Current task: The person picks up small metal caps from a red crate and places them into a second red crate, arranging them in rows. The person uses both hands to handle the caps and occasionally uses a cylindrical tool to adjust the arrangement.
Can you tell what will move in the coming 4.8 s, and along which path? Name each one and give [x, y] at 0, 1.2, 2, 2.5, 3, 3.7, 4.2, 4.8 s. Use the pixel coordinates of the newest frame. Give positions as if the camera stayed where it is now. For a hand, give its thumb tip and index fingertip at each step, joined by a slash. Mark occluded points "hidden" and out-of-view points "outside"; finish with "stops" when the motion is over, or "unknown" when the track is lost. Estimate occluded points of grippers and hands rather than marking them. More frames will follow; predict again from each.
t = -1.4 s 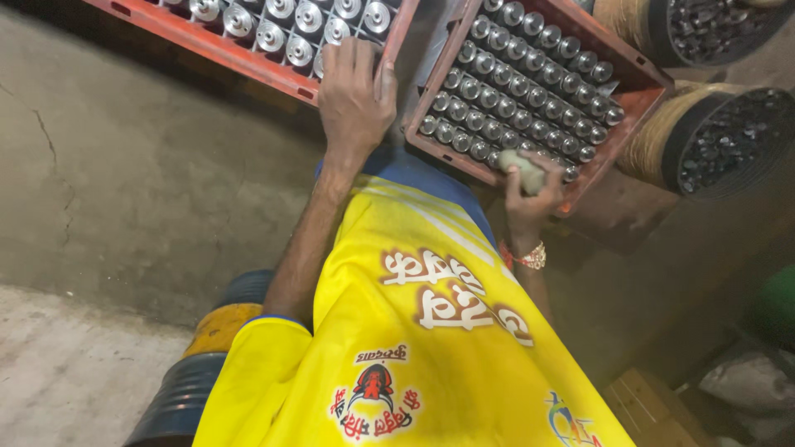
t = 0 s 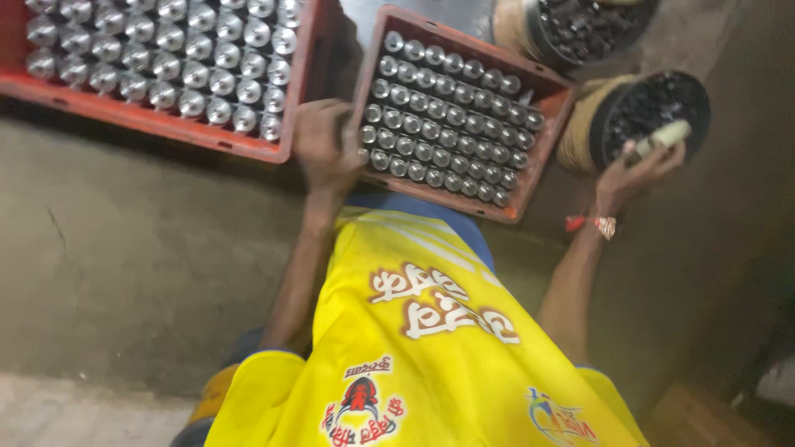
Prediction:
shiny metal cap: hidden hidden [381, 48] [419, 56] [399, 27] hidden hidden hidden
shiny metal cap: hidden hidden [408, 58] [469, 86] [420, 60] hidden hidden hidden
shiny metal cap: hidden hidden hidden hidden hidden hidden [456, 63] [486, 70]
left hand: [348, 122]/[345, 109] [403, 56]/[394, 15] [404, 52]/[391, 14] [421, 46]/[412, 11] [408, 34]/outside [402, 44]/[409, 10] [456, 51]/[467, 41] [444, 31]/[436, 11]
right hand: [639, 133]/[673, 130] [438, 48]/[468, 30] [399, 65]/[392, 34] [488, 51]/[471, 30] [398, 50]/[415, 14] [457, 69]/[479, 41] [437, 51]/[468, 34] [470, 54]/[492, 38]

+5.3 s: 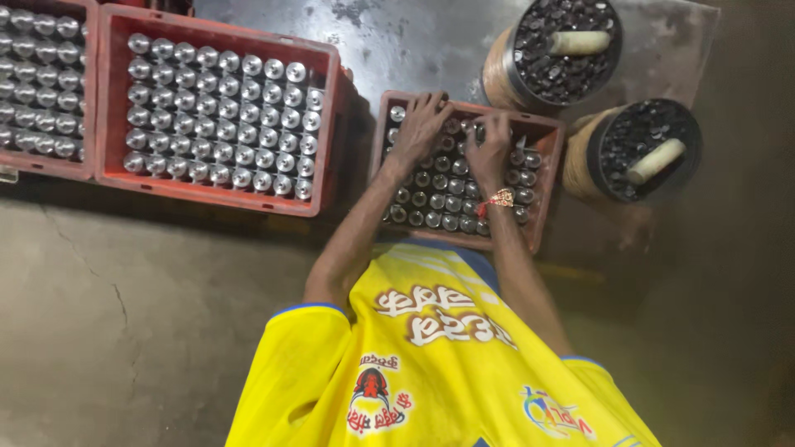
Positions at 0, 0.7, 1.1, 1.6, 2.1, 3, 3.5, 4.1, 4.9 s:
shiny metal cap: hidden hidden [544, 161] [496, 140] hidden hidden hidden hidden hidden
left hand: [448, 121]/[465, 95] [485, 121]/[486, 115] [454, 90]/[455, 80] [479, 129]/[490, 96] [470, 128]/[464, 115] [407, 140]/[394, 115] [407, 136]/[396, 113] [403, 133]/[382, 102] [397, 126]/[401, 99]
right hand: [469, 115]/[476, 104] [480, 119]/[498, 86] [559, 135]/[552, 123] [480, 131]/[489, 115] [492, 120]/[513, 112] [503, 121]/[526, 122] [499, 119]/[515, 109] [389, 134]/[410, 116] [397, 134]/[414, 109]

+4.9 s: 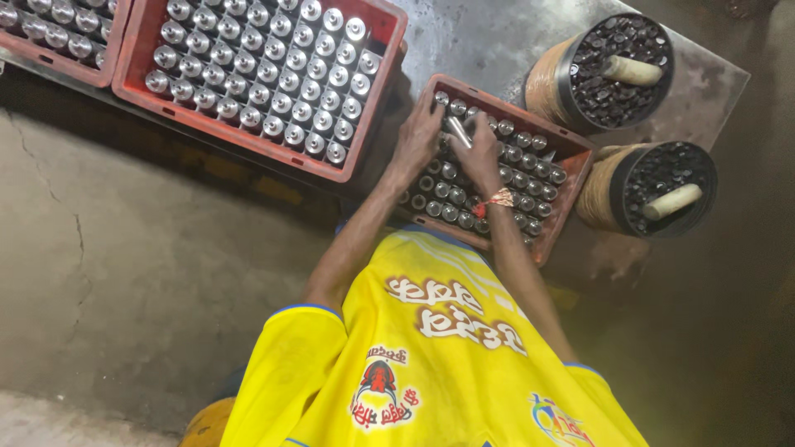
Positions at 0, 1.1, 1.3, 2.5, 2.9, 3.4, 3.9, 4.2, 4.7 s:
left hand: [438, 114]/[451, 88] [486, 117]/[485, 111] [470, 116]/[471, 110] [512, 135]/[512, 131] [508, 143]/[500, 128] [519, 147]/[537, 129] [540, 148]/[549, 132] [548, 162]/[550, 143] [538, 145]/[564, 112]
right hand: [438, 122]/[461, 100] [468, 126]/[485, 121] [475, 134]/[499, 126] [509, 143]/[526, 138] [509, 154]/[539, 140] [536, 156]/[558, 141] [549, 177]/[566, 164] [560, 162]/[573, 152] [612, 183]/[626, 179]

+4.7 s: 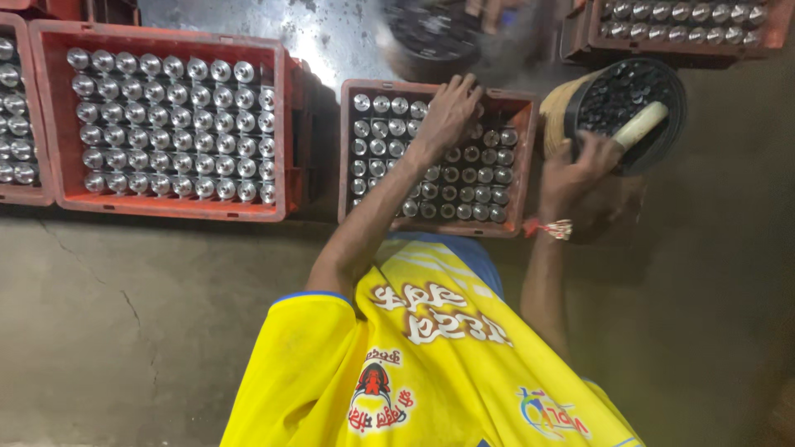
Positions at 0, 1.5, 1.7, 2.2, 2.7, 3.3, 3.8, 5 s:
tan tub of dark pieces: [615, 118] [591, 181] stops
shiny metal cap: hidden hidden hidden hidden [559, 136] [515, 133] hidden hidden
left hand: [477, 117]/[489, 77] [440, 161]/[440, 130] [438, 163]/[439, 129] [435, 160]/[438, 128] [430, 165]/[431, 135] [390, 151]/[385, 126] [362, 142]/[358, 120] [365, 150]/[363, 128]
right hand: [563, 134]/[575, 126] [507, 129]/[511, 117] [510, 126]/[511, 111] [501, 136]/[510, 117] [565, 129]/[570, 114] [513, 136]/[510, 114] [384, 132]/[386, 120] [362, 148]/[358, 122]

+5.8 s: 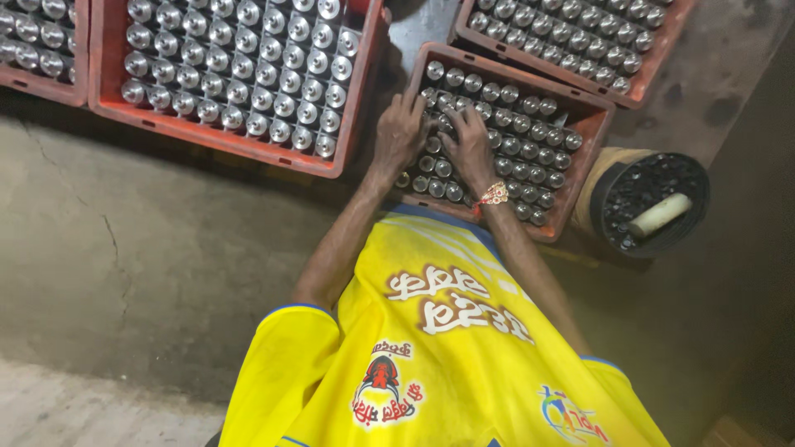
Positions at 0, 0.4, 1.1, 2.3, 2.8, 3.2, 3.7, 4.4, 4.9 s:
shiny metal cap: hidden hidden hidden hidden hidden [541, 157] [584, 187] [549, 160] hidden
left hand: [434, 120]/[426, 97] [463, 130]/[473, 114] [469, 120]/[460, 94] [508, 140]/[501, 118] [507, 160]/[530, 133] [491, 140]/[517, 117] [550, 144]/[562, 126] [539, 144]/[556, 130] [528, 143]/[551, 128]
right hand: [434, 131]/[440, 96] [462, 127]/[484, 108] [476, 132]/[494, 111] [512, 151]/[527, 133] [538, 147]/[556, 140] [526, 155]/[551, 142] [615, 188]/[611, 171] [544, 161]/[554, 141] [556, 142]/[558, 142]

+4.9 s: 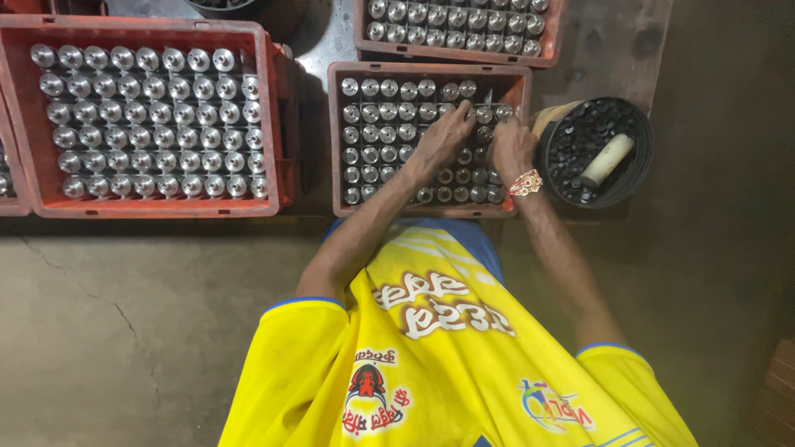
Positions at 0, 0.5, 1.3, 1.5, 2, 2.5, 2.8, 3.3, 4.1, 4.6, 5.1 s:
shiny metal cap: hidden [556, 157] [492, 137] hidden hidden hidden hidden hidden hidden hidden hidden
left hand: [463, 128]/[480, 108] [467, 130]/[473, 114] [390, 150]/[382, 137] [354, 168]/[348, 150] [359, 148]/[353, 135] [342, 138]/[343, 124] [356, 164]/[355, 139] [361, 162]/[364, 143] [376, 140]/[381, 136] [391, 161]/[391, 135] [430, 154]/[440, 143]
right hand: [494, 120]/[496, 119] [552, 150]/[555, 132] [478, 133]/[480, 128] [390, 156]/[389, 146] [367, 159]/[360, 140] [372, 149]/[375, 124] [365, 167]/[356, 145] [406, 162]/[418, 148] [431, 155]/[435, 148] [426, 148]/[431, 141] [436, 161]/[450, 145]

